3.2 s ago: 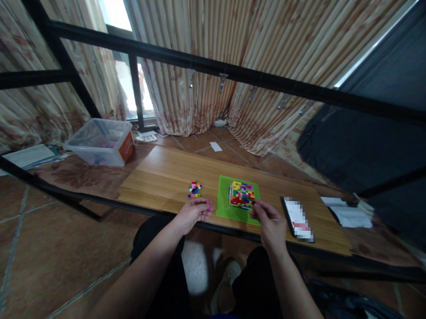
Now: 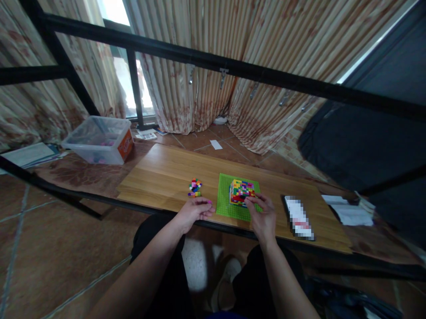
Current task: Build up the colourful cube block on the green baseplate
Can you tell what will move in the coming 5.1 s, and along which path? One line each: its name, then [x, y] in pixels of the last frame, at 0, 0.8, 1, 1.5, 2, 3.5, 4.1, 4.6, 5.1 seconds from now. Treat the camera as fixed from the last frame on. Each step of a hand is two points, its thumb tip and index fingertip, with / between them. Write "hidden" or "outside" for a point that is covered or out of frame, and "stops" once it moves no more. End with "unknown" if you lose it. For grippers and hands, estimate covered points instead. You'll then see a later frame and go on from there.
left hand: [215, 206]/[212, 205] [216, 206]/[212, 206] [216, 206]/[212, 205] [216, 208]/[215, 205] [215, 212]/[216, 209] [214, 211]/[218, 211] [214, 212]/[218, 211] [214, 211]/[217, 210] [233, 198]/[235, 198]
right hand: [248, 201]/[247, 200] [248, 198]/[248, 197] [247, 198]/[248, 197] [236, 205]/[233, 201] [218, 208]/[213, 206] [246, 199]/[245, 198] [248, 200]/[247, 199] [248, 200]/[244, 199] [279, 218]/[274, 215]

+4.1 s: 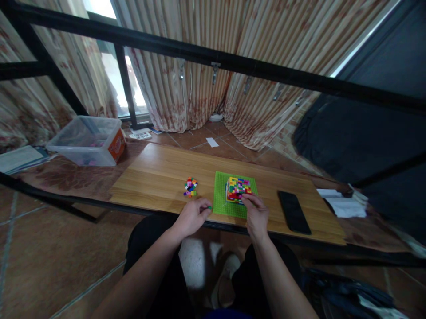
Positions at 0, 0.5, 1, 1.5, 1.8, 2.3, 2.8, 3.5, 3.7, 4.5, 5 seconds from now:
left hand: [210, 211]/[214, 210] [210, 211]/[213, 209] [229, 196]/[231, 196] [232, 194]/[236, 193] [233, 195]/[230, 191] [231, 198]/[228, 193] [179, 198]/[181, 194] [197, 193]/[197, 192] [217, 192]/[219, 192] [230, 195]/[229, 193] [232, 188]/[228, 195]
right hand: [244, 197]/[243, 196] [244, 198]/[240, 197] [275, 214]/[270, 212] [272, 191]/[264, 189] [247, 184]/[247, 176] [233, 188]/[241, 178] [243, 183]/[245, 179] [248, 182]/[247, 179] [248, 182]/[247, 180] [251, 183]/[248, 182] [252, 183]/[248, 183]

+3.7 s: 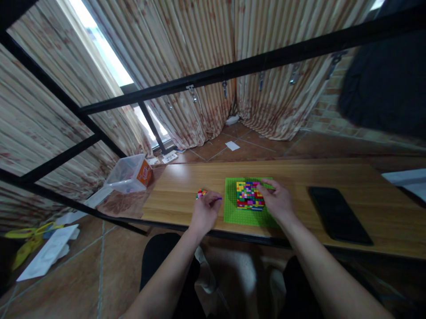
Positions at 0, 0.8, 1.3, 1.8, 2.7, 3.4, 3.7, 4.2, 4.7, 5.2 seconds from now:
small yellow brick: hidden hidden hidden hidden hidden hidden hidden [223, 210] [225, 210] [261, 185]
left hand: [220, 201]/[223, 201] [239, 202]/[237, 200] [239, 195]/[237, 202] [239, 196]/[238, 200] [199, 208]/[200, 205] [201, 209]/[205, 201] [204, 206]/[207, 202] [228, 214]/[226, 207] [225, 212]/[222, 207] [212, 212]/[217, 210]
right hand: [257, 185]/[259, 182] [260, 185]/[259, 184] [261, 186]/[259, 185] [256, 187]/[254, 186] [258, 191]/[258, 189] [258, 191]/[257, 190] [258, 190]/[257, 190] [227, 209]/[224, 204] [230, 212]/[224, 212] [262, 188]/[259, 185]

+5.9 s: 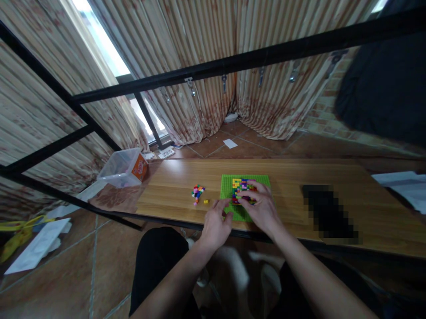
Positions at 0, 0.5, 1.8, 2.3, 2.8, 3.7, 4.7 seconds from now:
left hand: [230, 214]/[232, 202] [238, 217]/[239, 200] [235, 219]/[235, 201] [205, 206]/[208, 204] [233, 200]/[238, 199] [232, 201]/[233, 190] [234, 196]/[235, 195]
right hand: [239, 197]/[237, 196] [241, 197]/[238, 197] [238, 193]/[250, 181] [247, 186]/[255, 180] [250, 184]/[253, 181] [236, 192]/[251, 179] [255, 179]/[254, 176]

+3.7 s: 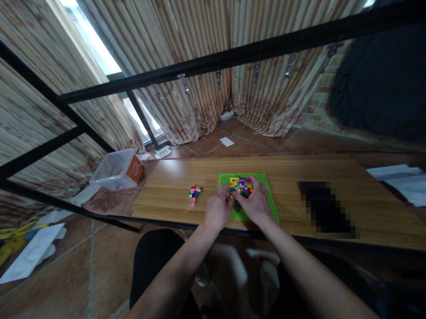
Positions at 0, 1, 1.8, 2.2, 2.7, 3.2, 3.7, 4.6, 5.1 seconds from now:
green baseplate with colourful brick cube: [244, 195] [244, 195] [250, 201] [250, 204] [249, 204] [247, 205] [242, 202] [239, 203] [239, 203]
left hand: [231, 200]/[231, 189] [232, 195]/[233, 194] [232, 181]/[231, 186] [229, 186]/[236, 183] [234, 184]/[239, 180] [222, 168]/[238, 175] [225, 169]/[229, 173] [200, 191]/[203, 190] [223, 181]/[222, 176]
right hand: [234, 191]/[249, 177] [253, 178]/[252, 174] [266, 179]/[258, 190] unknown

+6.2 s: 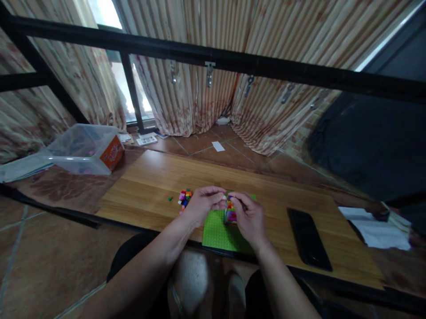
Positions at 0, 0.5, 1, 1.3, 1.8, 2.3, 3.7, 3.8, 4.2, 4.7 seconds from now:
left hand: [227, 196]/[226, 193] [230, 200]/[234, 197] [228, 199]/[229, 206] [228, 194]/[225, 203] [229, 196]/[226, 204] [223, 198]/[229, 197] [226, 205]/[232, 198] [224, 203]/[229, 197] [228, 195]/[228, 194] [229, 198]/[228, 192]
right hand: [233, 199]/[226, 197] [237, 195]/[233, 191] [230, 198]/[226, 193] [231, 198]/[225, 195] [229, 200]/[224, 193] [240, 193]/[237, 191] [231, 195]/[228, 196] [231, 196]/[230, 194] [230, 199]/[227, 195] [227, 201]/[224, 199]

